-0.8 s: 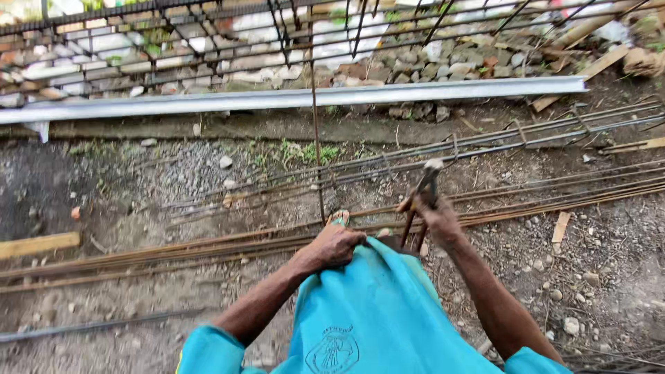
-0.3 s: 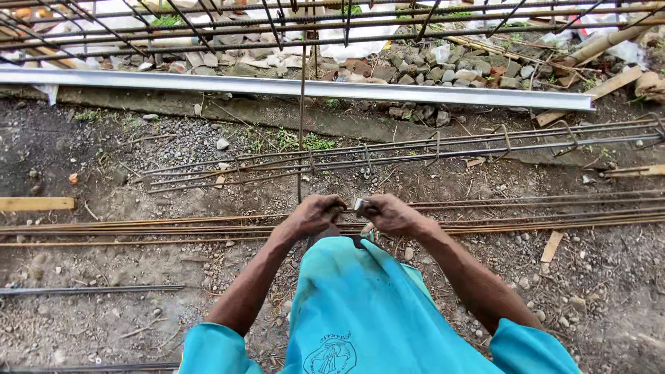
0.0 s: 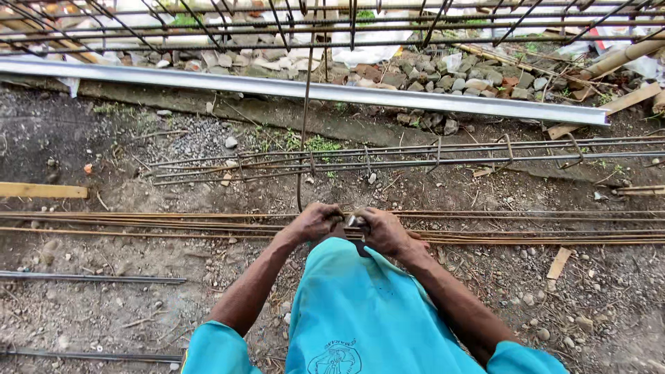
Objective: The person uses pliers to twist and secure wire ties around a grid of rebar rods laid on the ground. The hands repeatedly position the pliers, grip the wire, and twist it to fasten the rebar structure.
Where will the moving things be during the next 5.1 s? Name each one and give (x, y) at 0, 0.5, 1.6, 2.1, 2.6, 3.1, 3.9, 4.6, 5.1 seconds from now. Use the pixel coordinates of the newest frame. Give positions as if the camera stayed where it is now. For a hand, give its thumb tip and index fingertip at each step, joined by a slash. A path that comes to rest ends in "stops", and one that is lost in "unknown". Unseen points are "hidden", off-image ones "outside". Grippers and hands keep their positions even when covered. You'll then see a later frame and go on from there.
red-handled pliers: (354, 225) (361, 200) (343, 191) (330, 188) (323, 183) (324, 185) (329, 188) stops
left hand: (340, 218)/(338, 224) (297, 160)/(303, 152) (314, 155)/(316, 163) (315, 156)/(311, 156) (309, 145)/(310, 150) (313, 150)/(312, 157) (317, 162)/(311, 167) (314, 168)/(311, 172) (314, 164)/(309, 163)
right hand: (361, 229)/(352, 218) (358, 201)/(353, 202) (332, 182)/(331, 180) (319, 169)/(324, 172) (310, 158)/(316, 169) (313, 160)/(328, 172) (318, 174)/(319, 175) stops

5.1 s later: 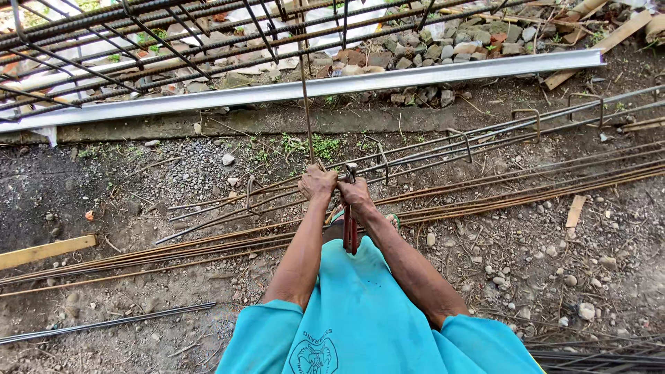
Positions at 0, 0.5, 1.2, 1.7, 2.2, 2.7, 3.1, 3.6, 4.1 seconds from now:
red-handled pliers: (350, 199) (354, 198) (352, 187) (344, 221) (359, 206) (370, 229) (351, 225) (343, 219) (353, 236)
left hand: (330, 175)/(323, 175) (334, 178)/(332, 183) (336, 182)/(338, 183) (335, 182)/(334, 182) (336, 190)/(329, 194) (332, 184)/(334, 191) (334, 203)/(329, 200) (330, 201)/(331, 197) (360, 199)/(350, 208)
right hand: (336, 186)/(335, 187) (335, 186)/(336, 186) (339, 192)/(342, 194) (329, 202)/(330, 205) (341, 191)/(343, 191) (356, 226)/(361, 212) (341, 231)/(333, 215) (338, 227)/(331, 214) (338, 224)/(347, 222)

